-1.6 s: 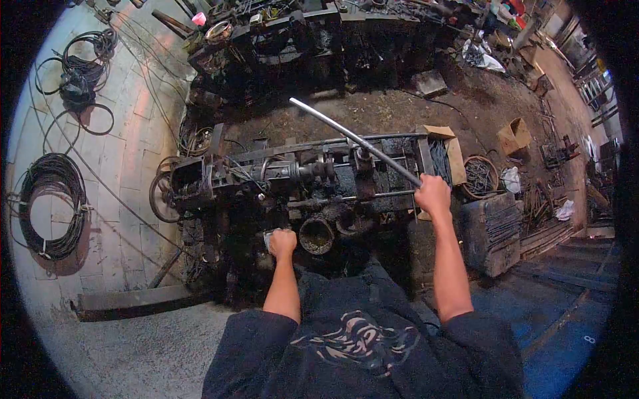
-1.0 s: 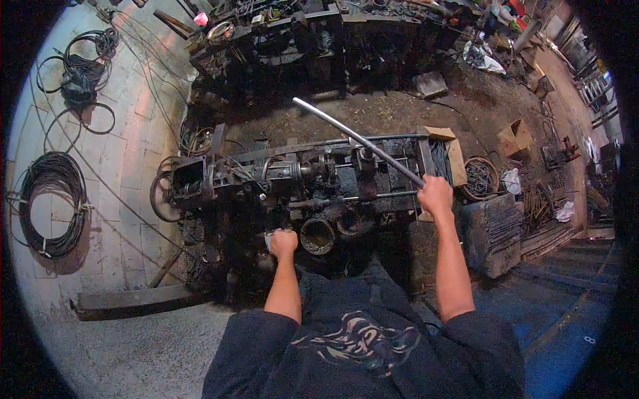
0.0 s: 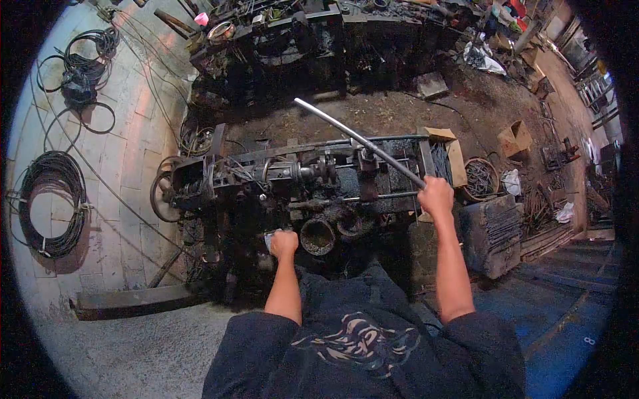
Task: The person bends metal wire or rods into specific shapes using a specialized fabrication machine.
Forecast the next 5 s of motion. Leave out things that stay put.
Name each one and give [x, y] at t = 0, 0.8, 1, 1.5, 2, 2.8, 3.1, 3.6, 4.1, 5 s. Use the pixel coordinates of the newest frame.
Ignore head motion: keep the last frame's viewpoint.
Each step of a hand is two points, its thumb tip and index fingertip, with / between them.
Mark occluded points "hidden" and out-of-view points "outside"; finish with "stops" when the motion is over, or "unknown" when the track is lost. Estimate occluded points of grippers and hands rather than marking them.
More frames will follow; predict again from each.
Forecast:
right hand: [425, 189]/[427, 184] [427, 188]/[428, 184] [427, 188]/[429, 185] [428, 190]/[429, 185] [427, 190]/[430, 183] [428, 189]/[432, 184] [403, 183]/[414, 165] [368, 151]/[378, 141] stops

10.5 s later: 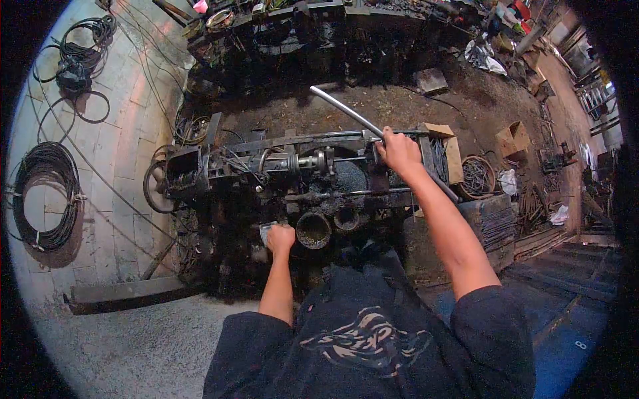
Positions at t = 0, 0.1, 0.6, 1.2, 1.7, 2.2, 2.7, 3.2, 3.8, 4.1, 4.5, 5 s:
long steel vise handle bar: [388, 140] [388, 139] [389, 139] [391, 140] [392, 140] [392, 140] [393, 140] [395, 139] [396, 140] [405, 139] [411, 140] [437, 134]
green-handled control lever: [281, 236] [281, 237] [281, 236] [281, 237] [281, 237] [281, 237] [280, 238] [280, 237] [280, 238] [281, 238] [280, 239] [289, 247]
left hand: [286, 226]/[283, 231] [286, 226]/[282, 231] [286, 226]/[282, 231] [286, 226]/[283, 230] [285, 227]/[282, 230] [285, 227]/[283, 230] [285, 228]/[282, 231] [285, 228]/[282, 231] [285, 228]/[283, 231] [285, 228]/[283, 230] [286, 229]/[282, 229] [288, 253]/[266, 267]
right hand: [380, 144]/[390, 135] [381, 145]/[391, 135] [381, 145]/[391, 136] [382, 145]/[392, 136] [383, 144]/[394, 137] [384, 144]/[395, 137] [385, 144]/[396, 136] [385, 144]/[396, 134] [388, 145]/[398, 137] [394, 145]/[405, 137] [401, 144]/[412, 134] [440, 152]/[448, 140]

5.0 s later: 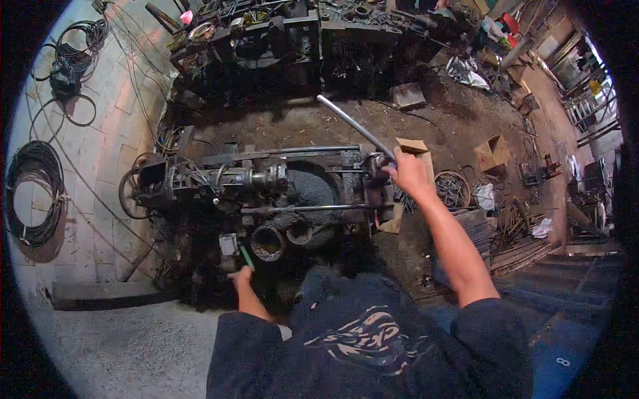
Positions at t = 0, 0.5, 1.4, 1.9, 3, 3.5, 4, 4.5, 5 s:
thin steel rod: [371, 170] [371, 170] [371, 170] [370, 172] [438, 156] hidden hidden hidden hidden
left hand: [246, 264]/[227, 276] [337, 100]/[339, 107] [315, 258]/[312, 250] [329, 262]/[326, 256] [345, 270]/[342, 267] [407, 230]/[406, 228] [447, 219]/[446, 219] [460, 226]/[457, 224] [467, 229]/[466, 225]
right hand: [388, 168]/[398, 155] [432, 192]/[432, 191] [447, 199]/[443, 200] [379, 176]/[377, 179] [445, 153]/[444, 162] [423, 209]/[415, 208] [468, 215]/[464, 213] [475, 232]/[473, 230] [479, 228]/[478, 228]

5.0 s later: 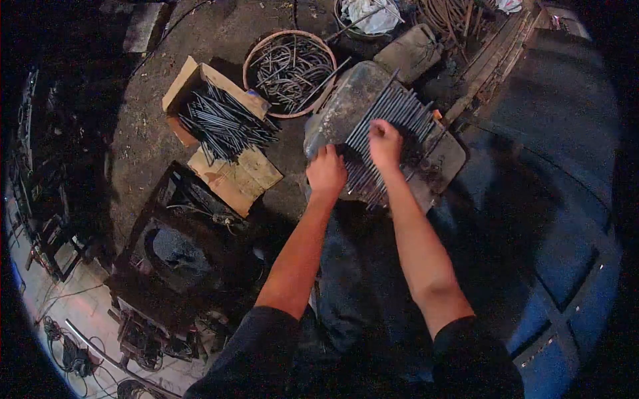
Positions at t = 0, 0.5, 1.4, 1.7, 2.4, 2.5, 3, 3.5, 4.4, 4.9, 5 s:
thin steel rod: [367, 116] [360, 121] [142, 360] outside outside outside outside outside [135, 336] [135, 314] [135, 309]
left hand: [340, 157]/[331, 151] [335, 164]/[329, 157] [138, 361]/[142, 357] outside outside outside outside outside [141, 362]/[140, 357] [135, 343]/[134, 332] [133, 343]/[133, 332]
right hand: [372, 126]/[373, 123] [387, 69]/[397, 75] [135, 330]/[143, 329] unknown

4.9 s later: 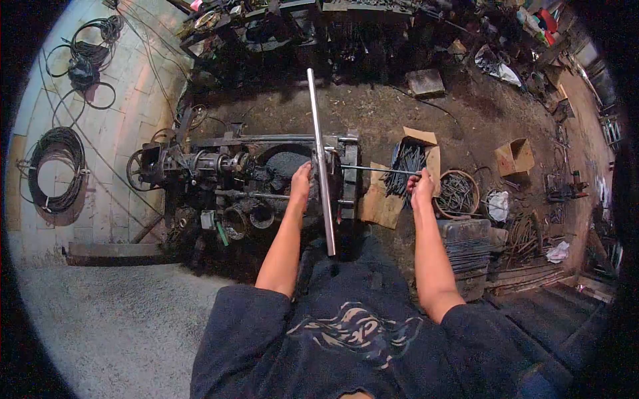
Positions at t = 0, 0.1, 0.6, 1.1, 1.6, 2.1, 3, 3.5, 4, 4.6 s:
thin steel rod: [375, 170] [373, 169] [345, 167] [325, 166] stops
left hand: [307, 165]/[312, 162] [308, 163]/[314, 162] [295, 162]/[296, 159] [277, 168]/[276, 164] [279, 174]/[273, 163] [282, 176]/[277, 165] [276, 178]/[268, 169] [266, 196]/[260, 186] [266, 199]/[261, 189] [261, 116]/[270, 119]
right hand: [426, 167]/[419, 171] [423, 166]/[416, 170] [386, 167]/[391, 170] [365, 181]/[376, 164] [362, 184]/[374, 167] [367, 184]/[379, 167] [367, 156]/[372, 134] [363, 128]/[357, 118] [391, 193]/[396, 195] [377, 197]/[392, 200]

